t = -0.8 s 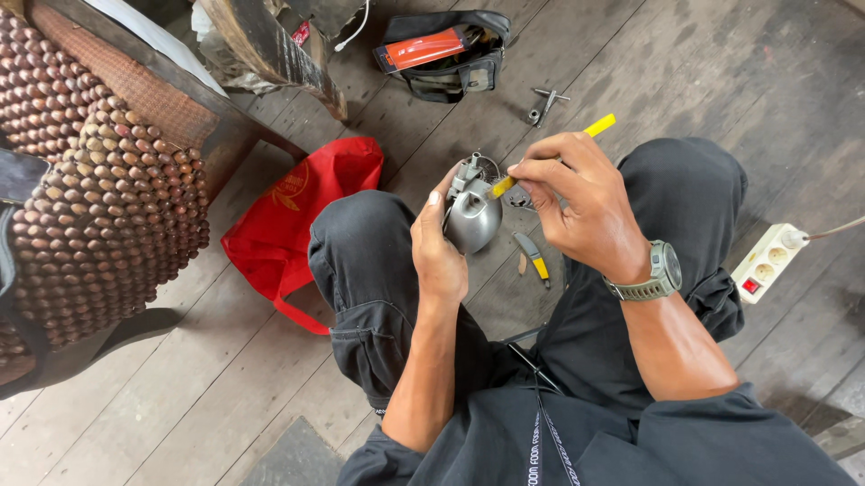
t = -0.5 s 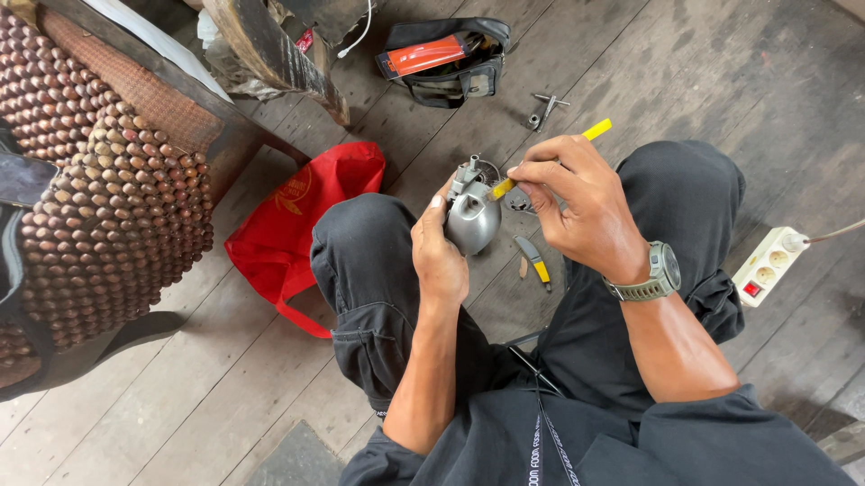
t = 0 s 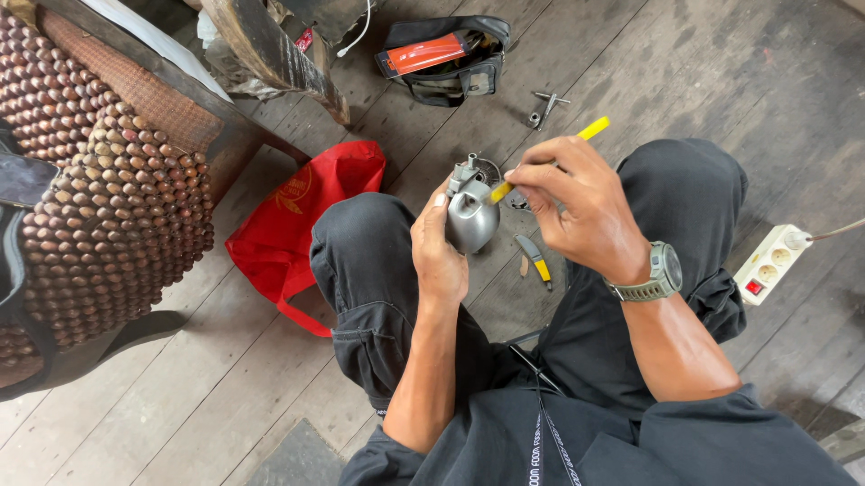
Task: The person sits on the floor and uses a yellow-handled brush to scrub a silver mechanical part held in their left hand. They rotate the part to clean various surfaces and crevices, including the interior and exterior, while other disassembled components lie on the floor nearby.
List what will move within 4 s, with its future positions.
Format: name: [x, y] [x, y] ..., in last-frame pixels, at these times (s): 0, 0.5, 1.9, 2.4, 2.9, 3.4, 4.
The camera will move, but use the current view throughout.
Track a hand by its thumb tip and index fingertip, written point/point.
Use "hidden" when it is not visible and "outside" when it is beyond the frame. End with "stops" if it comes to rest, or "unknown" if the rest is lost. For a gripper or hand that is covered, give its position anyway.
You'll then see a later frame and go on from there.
yellow-handled brush: [506, 188] [502, 195] [498, 202] [507, 191] [508, 183] [485, 223] [487, 219]
left hand: [443, 197]/[462, 168] [441, 196]/[467, 173] [445, 190]/[473, 197] [437, 183]/[470, 185] [430, 186]/[480, 189] [429, 192]/[465, 191] [423, 192]/[459, 183]
right hand: [518, 179]/[511, 182] [513, 185]/[506, 192] [508, 195]/[502, 197] [516, 188]/[510, 185] [522, 182]/[519, 179] [502, 212]/[496, 222] [507, 216]/[493, 216]

